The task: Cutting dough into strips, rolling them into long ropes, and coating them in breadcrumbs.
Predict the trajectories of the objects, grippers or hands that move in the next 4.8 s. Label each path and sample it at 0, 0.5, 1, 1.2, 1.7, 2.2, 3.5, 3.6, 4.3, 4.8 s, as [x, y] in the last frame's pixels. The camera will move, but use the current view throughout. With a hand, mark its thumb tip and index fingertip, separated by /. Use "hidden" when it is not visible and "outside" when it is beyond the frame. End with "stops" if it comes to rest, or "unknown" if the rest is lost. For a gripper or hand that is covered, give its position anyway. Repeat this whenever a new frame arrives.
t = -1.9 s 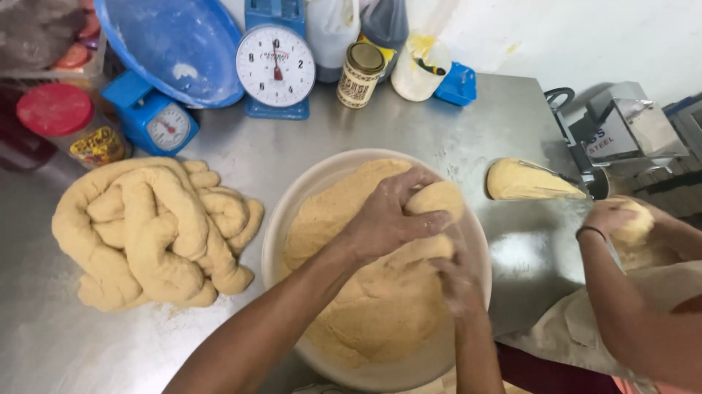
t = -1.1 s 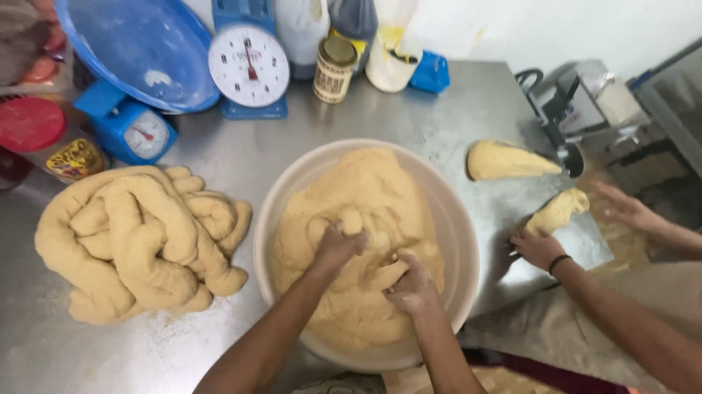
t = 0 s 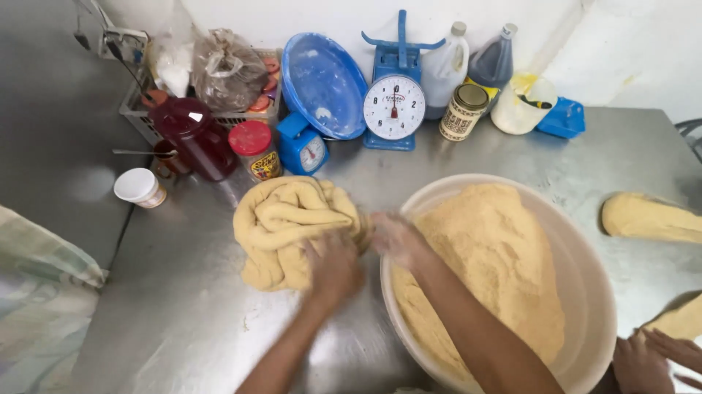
left hand: [361, 269]/[346, 238] [465, 299]/[468, 274] [459, 304]/[463, 273] [449, 312]/[457, 281] [455, 313]/[457, 282] [458, 315]/[459, 284] [458, 315]/[458, 286] [457, 316]/[459, 287] [456, 319]/[459, 292] [458, 321]/[460, 293]
right hand: [374, 222]/[371, 212] [493, 284]/[500, 267] [484, 319]/[486, 291] [478, 319]/[483, 288] [476, 317]/[485, 291] [476, 317]/[484, 291] [479, 316]/[486, 294] stops

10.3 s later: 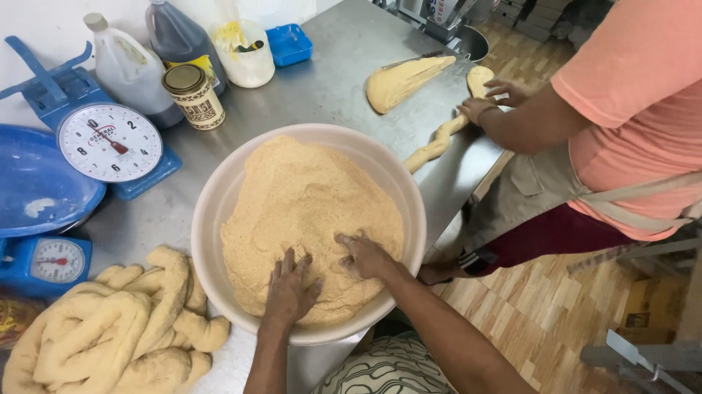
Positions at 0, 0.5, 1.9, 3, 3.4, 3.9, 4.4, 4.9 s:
left hand: [321, 279]/[308, 255] [321, 279]/[308, 254] [321, 279]/[309, 256] [321, 281]/[308, 256] [321, 280]/[309, 255] [321, 279]/[308, 256] [322, 279]/[309, 256] [305, 287]/[312, 278]

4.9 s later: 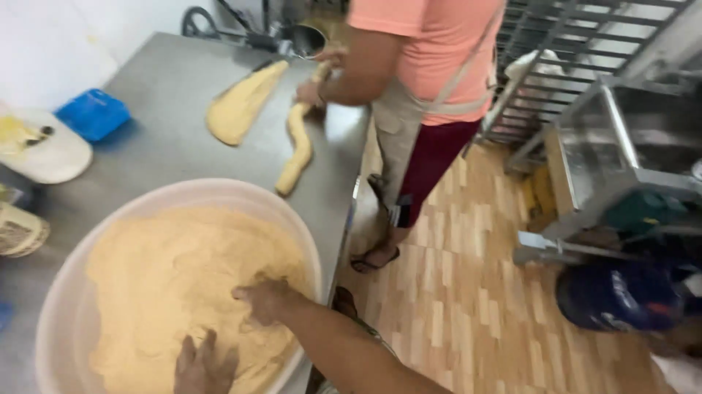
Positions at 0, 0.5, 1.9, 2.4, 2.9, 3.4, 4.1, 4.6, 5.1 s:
long dough rope: [297, 126] [297, 126] [194, 289] [189, 302] [222, 262] [198, 328] [192, 338] [215, 340] [230, 295]
left hand: [233, 359]/[236, 345] [240, 350]/[215, 327] [148, 372]/[130, 383] [137, 368]/outside [176, 285]/[217, 266] [206, 333]/[188, 346] [159, 382]/[137, 387] [180, 356]/[160, 359] [171, 325]/[163, 364]
right hand: [246, 319]/[235, 299] [253, 297]/[252, 293] [273, 273]/[266, 260] [218, 213]/[221, 210] [198, 234]/[185, 222] [239, 252]/[242, 259] [234, 258]/[239, 253] [181, 280]/[201, 268] [186, 279]/[183, 306]

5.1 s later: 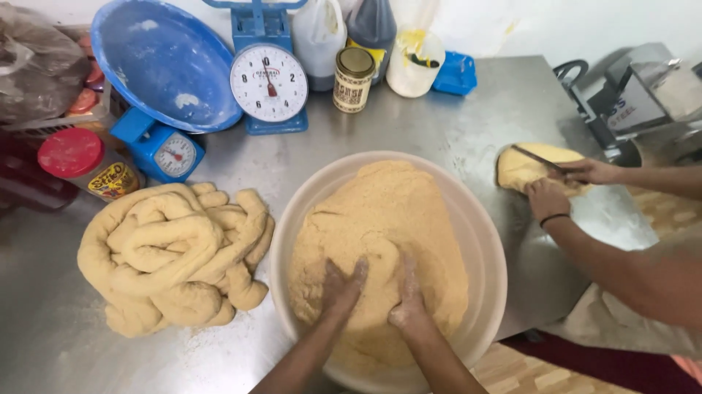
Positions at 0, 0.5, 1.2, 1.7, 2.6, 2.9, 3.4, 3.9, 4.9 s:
long dough rope: [377, 263] [377, 276] [360, 267] [350, 275] [377, 258] [371, 248] [432, 211] [443, 197] [405, 214]
left hand: [363, 259]/[324, 261] [353, 262]/[360, 266] [364, 278]/[369, 280] [344, 262]/[325, 265] [371, 248]/[352, 241] [369, 233]/[344, 215] [462, 233]/[456, 203] [471, 185]/[466, 154] [385, 193]/[374, 191]
right hand: [401, 246]/[373, 251] [422, 260]/[426, 253] [431, 240]/[438, 241] [317, 236]/[338, 205] [397, 219]/[405, 223] [424, 249]/[434, 230] [381, 273]/[384, 234] [453, 217]/[434, 202] [400, 228]/[411, 197]

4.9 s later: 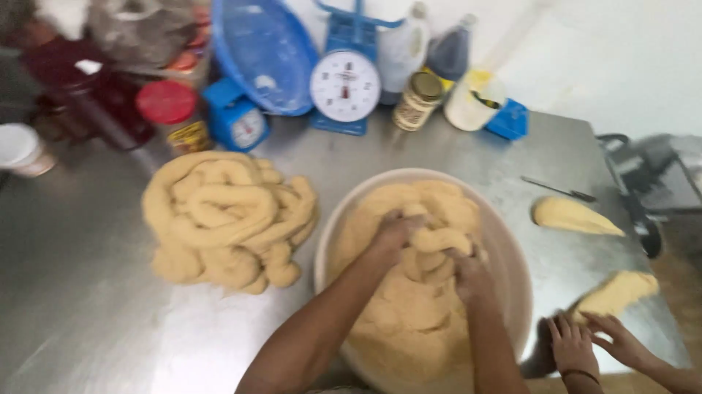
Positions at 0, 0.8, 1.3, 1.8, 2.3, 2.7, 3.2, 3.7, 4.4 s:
long dough rope: [433, 241] [230, 197] [240, 197] [235, 192] stops
left hand: [429, 215]/[415, 211] [187, 218]/[160, 196] [251, 240]/[228, 206] [402, 251]/[408, 246] [381, 248]/[388, 255] [381, 249]/[364, 223] [382, 308]/[390, 268] [386, 308]/[391, 271] [386, 311]/[388, 276]
right hand: [442, 251]/[456, 225] [254, 217]/[251, 167] [384, 241]/[378, 254] [462, 266]/[457, 253] [475, 261]/[484, 243] [417, 303]/[425, 287] [423, 313]/[428, 293] [420, 314]/[427, 292] [416, 313]/[424, 290]

